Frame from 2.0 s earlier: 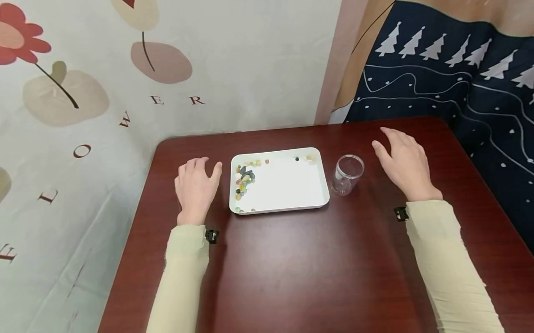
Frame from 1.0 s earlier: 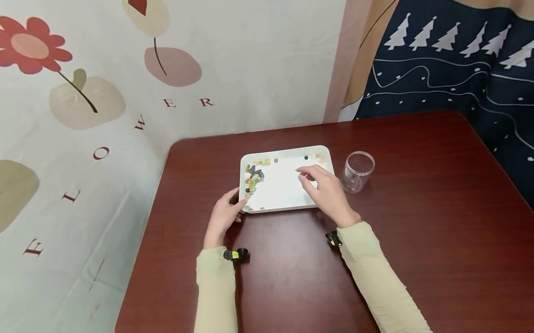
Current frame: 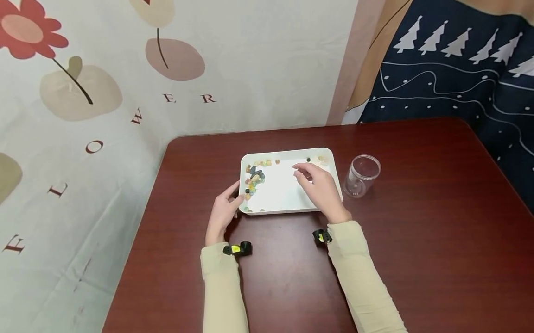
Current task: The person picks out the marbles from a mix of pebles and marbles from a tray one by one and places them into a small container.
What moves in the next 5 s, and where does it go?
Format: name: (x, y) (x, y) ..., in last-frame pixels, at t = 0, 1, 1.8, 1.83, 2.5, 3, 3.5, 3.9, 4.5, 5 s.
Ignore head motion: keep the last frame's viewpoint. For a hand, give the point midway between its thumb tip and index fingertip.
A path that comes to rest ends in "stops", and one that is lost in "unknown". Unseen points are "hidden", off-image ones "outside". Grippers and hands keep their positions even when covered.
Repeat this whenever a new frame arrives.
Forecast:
right hand: (286, 170) (273, 182) (262, 199) (262, 199) (254, 207) (248, 216) (246, 217) (249, 217) (254, 212) (254, 214)

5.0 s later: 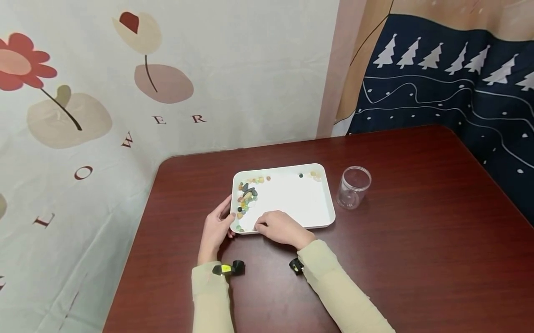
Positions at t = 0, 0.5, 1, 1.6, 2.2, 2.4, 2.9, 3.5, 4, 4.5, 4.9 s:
small green glass marble: (255, 228) (254, 225) (262, 212) (294, 192) (325, 183) (329, 177) (360, 166) (360, 169) (357, 171) hidden hidden
right hand: (248, 230) (247, 227) (255, 213) (286, 193) (318, 185) (323, 179) (355, 165) (354, 168) (352, 170) stops

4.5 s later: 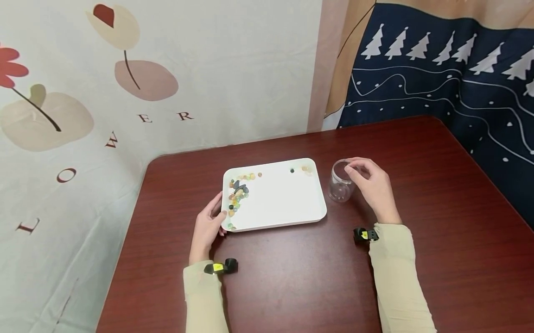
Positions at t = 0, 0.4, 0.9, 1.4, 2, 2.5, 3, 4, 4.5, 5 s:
right hand: (340, 167) (341, 167) (340, 167) (340, 164) (319, 165) (284, 183) (262, 190) (236, 207) (225, 215) (224, 221)

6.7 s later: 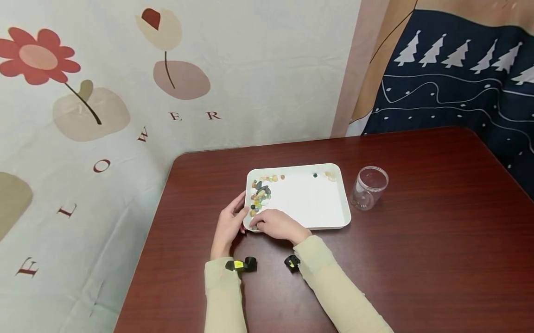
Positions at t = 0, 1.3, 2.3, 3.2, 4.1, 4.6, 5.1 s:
small pale green glass marble: hidden (258, 212) (273, 192) (310, 184) (361, 167) (375, 164) (378, 165)
right hand: (246, 227) (250, 212) (267, 194) (303, 182) (357, 163) (371, 160) (375, 161)

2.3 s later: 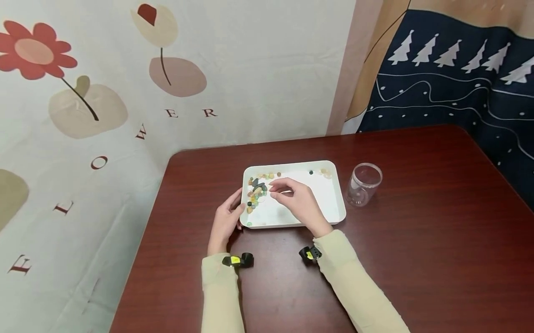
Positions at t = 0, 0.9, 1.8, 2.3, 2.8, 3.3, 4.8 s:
small pale green glass marble: (270, 189) (306, 181) (355, 163) (369, 161) (372, 162) (369, 164) hidden
right hand: (263, 190) (300, 178) (352, 159) (366, 157) (369, 158) (366, 160) (361, 163)

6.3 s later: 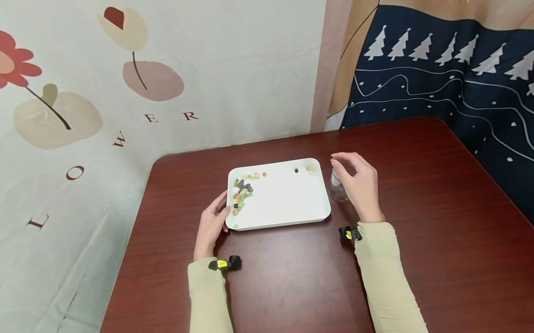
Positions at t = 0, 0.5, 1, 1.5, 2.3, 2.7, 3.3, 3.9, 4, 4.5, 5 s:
right hand: (325, 159) (311, 163) (295, 168) (287, 170) (272, 174) (267, 177) (251, 190) (240, 202) (239, 204) (238, 210) (236, 218)

